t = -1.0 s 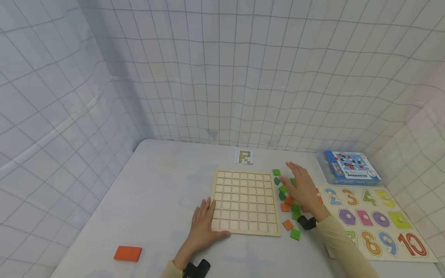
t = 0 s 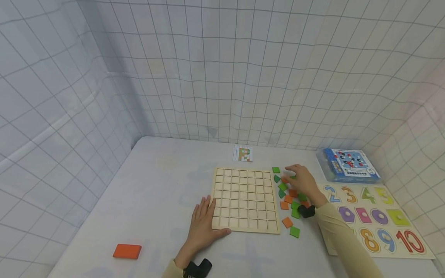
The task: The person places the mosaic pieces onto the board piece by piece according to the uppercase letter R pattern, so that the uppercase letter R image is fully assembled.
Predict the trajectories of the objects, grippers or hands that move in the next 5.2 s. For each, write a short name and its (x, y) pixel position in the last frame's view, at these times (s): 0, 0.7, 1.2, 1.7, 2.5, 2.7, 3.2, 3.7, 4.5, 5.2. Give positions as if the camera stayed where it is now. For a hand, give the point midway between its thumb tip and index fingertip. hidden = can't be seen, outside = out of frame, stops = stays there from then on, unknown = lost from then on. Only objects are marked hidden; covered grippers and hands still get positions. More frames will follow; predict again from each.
orange square mosaic tile: (284, 180) (284, 180) (284, 180) (285, 179) (287, 180) (285, 178) (266, 172) (246, 173) (236, 177) (235, 179)
right hand: (277, 173) (276, 178) (276, 179) (277, 180) (278, 181) (278, 179) (259, 173) (240, 174) (228, 178) (228, 179)

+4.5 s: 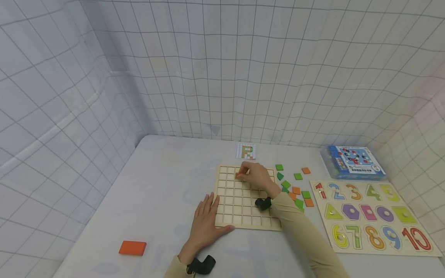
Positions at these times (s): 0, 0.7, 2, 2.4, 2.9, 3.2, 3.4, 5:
right hand: (231, 176) (231, 177) (235, 171) (251, 155) (267, 151) (269, 155) (270, 157) (273, 167)

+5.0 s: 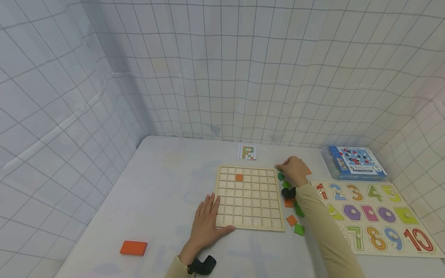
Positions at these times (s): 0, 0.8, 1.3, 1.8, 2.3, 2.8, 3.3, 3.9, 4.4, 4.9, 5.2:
green square mosaic tile: (280, 169) (280, 167) (275, 163) (256, 166) (243, 178) (238, 184) stops
right hand: (274, 168) (274, 166) (268, 163) (249, 168) (236, 177) (232, 182) (232, 183) (233, 184) (233, 185) (250, 168) (270, 157)

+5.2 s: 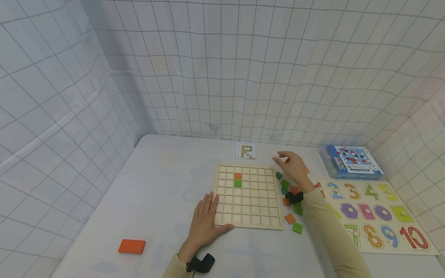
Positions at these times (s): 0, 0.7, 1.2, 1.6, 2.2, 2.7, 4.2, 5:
orange square mosaic tile: (307, 170) hidden hidden (304, 170) (303, 169) (303, 168) (249, 173) (237, 189)
right hand: (268, 156) (292, 159) (296, 166) (296, 171) (295, 170) (295, 169) (243, 176) (230, 189)

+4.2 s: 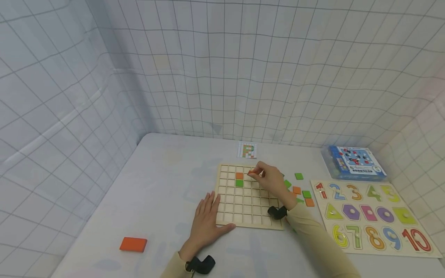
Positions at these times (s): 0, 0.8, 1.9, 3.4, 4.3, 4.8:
orange square mosaic tile: (251, 173) (239, 188) stops
right hand: (245, 176) (232, 189) (232, 190) (258, 170) (287, 164) (289, 171)

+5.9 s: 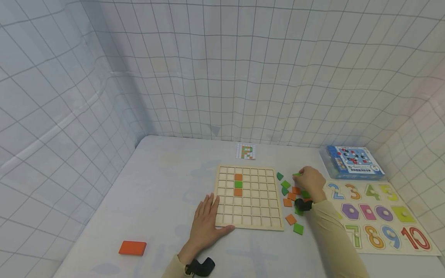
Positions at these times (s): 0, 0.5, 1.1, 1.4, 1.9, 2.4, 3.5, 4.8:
green square mosaic tile: (296, 176) (294, 175) (292, 176) (284, 172) (256, 185) (242, 195) (237, 200) (238, 200)
right hand: (290, 176) (286, 177) (285, 176) (278, 173) (251, 186) (237, 196) (231, 198) (238, 197)

